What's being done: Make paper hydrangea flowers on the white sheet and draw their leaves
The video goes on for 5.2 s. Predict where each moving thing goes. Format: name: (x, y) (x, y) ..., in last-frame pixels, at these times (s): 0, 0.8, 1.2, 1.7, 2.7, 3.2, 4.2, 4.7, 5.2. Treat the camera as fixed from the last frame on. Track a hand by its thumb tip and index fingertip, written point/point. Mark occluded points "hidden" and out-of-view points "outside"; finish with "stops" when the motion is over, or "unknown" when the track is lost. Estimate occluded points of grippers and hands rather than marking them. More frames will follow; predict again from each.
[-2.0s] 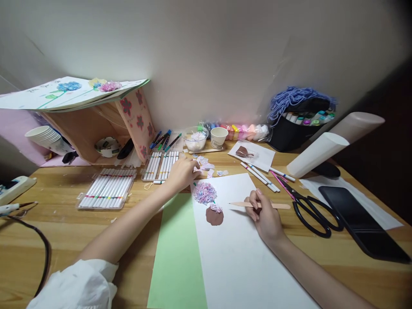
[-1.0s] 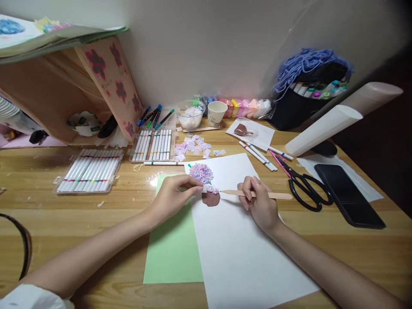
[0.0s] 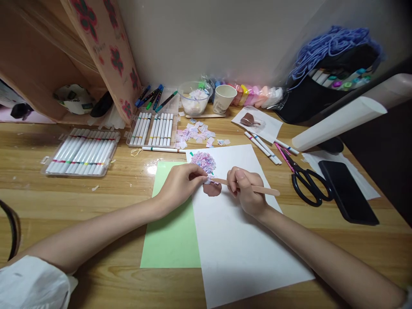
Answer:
wooden craft stick: (244, 186) (235, 185) (216, 180) (232, 179) (231, 176) (256, 187) (257, 186) (258, 186) (256, 200)
small lilac paper petal: hidden hidden hidden hidden hidden hidden (187, 134) (201, 167) (213, 181)
left hand: (205, 177)/(208, 179) (202, 179)/(203, 180) (201, 180)/(203, 180) (200, 179)/(203, 181) (201, 180)/(202, 181) (184, 139)/(182, 140) (185, 132)/(183, 135) (196, 167)/(200, 165) (212, 190)/(213, 189)
right hand: (236, 169)/(234, 192) (226, 170)/(220, 193) (212, 157)/(220, 182) (221, 160)/(225, 187) (222, 160)/(226, 186) (249, 170)/(245, 192) (253, 169)/(248, 192) (253, 169)/(248, 192) (250, 186)/(245, 205)

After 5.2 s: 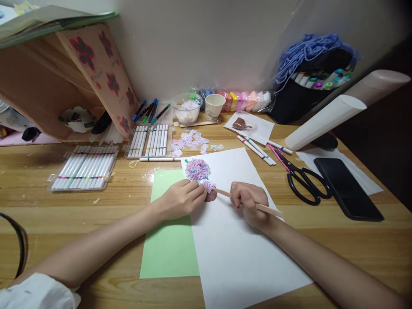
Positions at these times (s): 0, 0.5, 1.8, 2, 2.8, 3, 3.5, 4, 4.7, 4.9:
wooden craft stick: (248, 203) (238, 203) (236, 183) (239, 178) (252, 182) stops
left hand: (206, 196)/(208, 195) (206, 197)/(205, 198) (196, 197)/(190, 202) (196, 197)/(190, 201) (192, 145)/(189, 145) (194, 145)/(190, 145) (186, 138)/(184, 140) (183, 137)/(185, 135) (184, 137)/(186, 136) (186, 135)/(185, 132)
right hand: (240, 189)/(239, 208) (227, 191)/(230, 208) (225, 168)/(229, 190) (232, 159)/(233, 183) (248, 165)/(246, 186) stops

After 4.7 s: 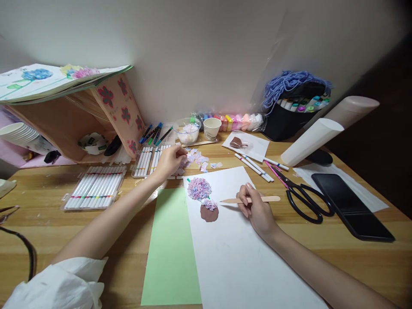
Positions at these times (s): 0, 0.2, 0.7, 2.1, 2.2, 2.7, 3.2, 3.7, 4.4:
wooden craft stick: (250, 200) (249, 200) (248, 194) (209, 202) (210, 205) (203, 217) (193, 220) (220, 225) (241, 209)
small lilac paper petal: (187, 154) (187, 154) (224, 183) (197, 202) (198, 205) (194, 217) (184, 224) (201, 216) (204, 216)
small pink-purple paper petal: hidden hidden (224, 188) (240, 178) stops
left hand: (185, 157)/(187, 156) (187, 155)/(186, 152) (226, 182)/(225, 175) (202, 187)/(195, 194) (203, 188)/(196, 196) (201, 202)/(195, 212) (191, 209)/(185, 213) (196, 208)/(198, 221) (202, 214)/(200, 220)
right hand: (246, 183)/(245, 204) (246, 183)/(245, 204) (230, 190)/(234, 191) (211, 216)/(203, 219) (213, 220)/(204, 221) (204, 234)/(193, 233) (193, 232)/(190, 233) (213, 229)/(206, 232) (239, 204)/(224, 198)

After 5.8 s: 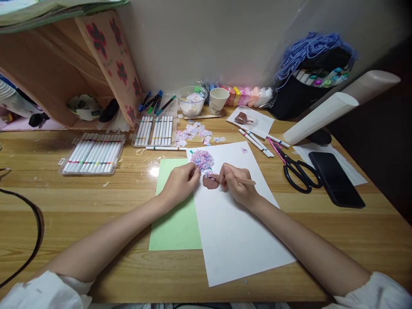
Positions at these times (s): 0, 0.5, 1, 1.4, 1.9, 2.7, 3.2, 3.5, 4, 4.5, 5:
wooden craft stick: (234, 179) (245, 173) (241, 177) (241, 178) (257, 173) (253, 177) (238, 183) (232, 184) (233, 184) stops
small pink-purple paper petal: (244, 150) (244, 150) (244, 150) (244, 150) (244, 150) (214, 160) (204, 176) (206, 174) stops
left hand: (199, 169)/(195, 179) (188, 155)/(189, 161) (179, 144)/(178, 147) (187, 138)/(187, 140) (238, 143)/(237, 142) (212, 160)/(206, 162) (201, 174)/(199, 176) (200, 173)/(199, 175) (198, 170)/(195, 173) (197, 174)/(195, 175) (197, 173)/(195, 176)
right hand: (224, 167)/(223, 184) (246, 158)/(235, 176) (238, 163)/(230, 181) (239, 164)/(230, 182) (264, 158)/(247, 177) (258, 160)/(241, 180) (229, 171)/(225, 188) (223, 175)/(223, 189) (223, 174)/(222, 190) (226, 176)/(223, 191) (223, 177)/(221, 192)

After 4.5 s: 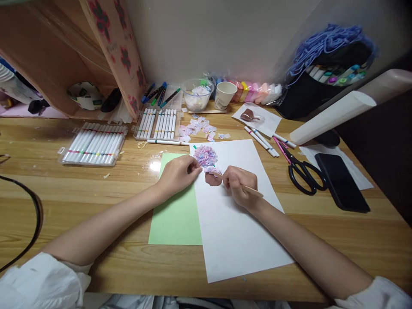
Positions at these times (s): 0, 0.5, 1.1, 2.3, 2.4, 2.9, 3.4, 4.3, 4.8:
wooden craft stick: (240, 185) (237, 185) (235, 184) (246, 173) (247, 172) (250, 173) (252, 173) (250, 177) (243, 184)
small lilac paper petal: hidden hidden hidden (188, 132) (189, 132) (201, 135) (207, 168) (206, 171) (209, 171)
left hand: (199, 169)/(198, 171) (199, 169)/(198, 172) (200, 169)/(198, 171) (188, 135)/(187, 134) (190, 134)/(189, 132) (199, 133)/(198, 135) (211, 167)/(205, 168) (206, 175)/(202, 169) (212, 174)/(206, 168)
right hand: (231, 173)/(226, 188) (227, 174)/(224, 189) (226, 172)/(220, 187) (248, 159)/(236, 175) (248, 159)/(235, 176) (250, 159)/(238, 177) (255, 158)/(240, 175) (250, 163)/(238, 179) (242, 172)/(233, 189)

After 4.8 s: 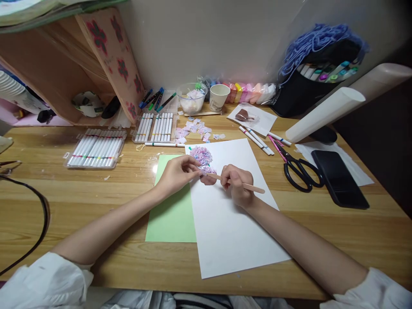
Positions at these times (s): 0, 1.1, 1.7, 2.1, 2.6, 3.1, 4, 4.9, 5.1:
wooden craft stick: (234, 182) (229, 176) (235, 176) (234, 177) (235, 178) (236, 178) (235, 176) (235, 177) (242, 175)
small lilac paper petal: hidden hidden hidden hidden hidden (189, 130) (188, 130) (189, 129) (199, 157)
left hand: (205, 173)/(200, 168) (200, 169)/(198, 166) (175, 130)/(175, 133) (183, 142)/(180, 142) (186, 132)/(184, 134) (189, 130)/(186, 130) (188, 128)/(191, 130) (188, 128)/(188, 130) (197, 157)/(198, 160)
right hand: (231, 171)/(225, 187) (223, 162)/(221, 180) (232, 164)/(225, 181) (232, 165)/(224, 182) (232, 165)/(225, 183) (233, 165)/(226, 183) (232, 163)/(224, 181) (234, 163)/(225, 180) (243, 161)/(231, 178)

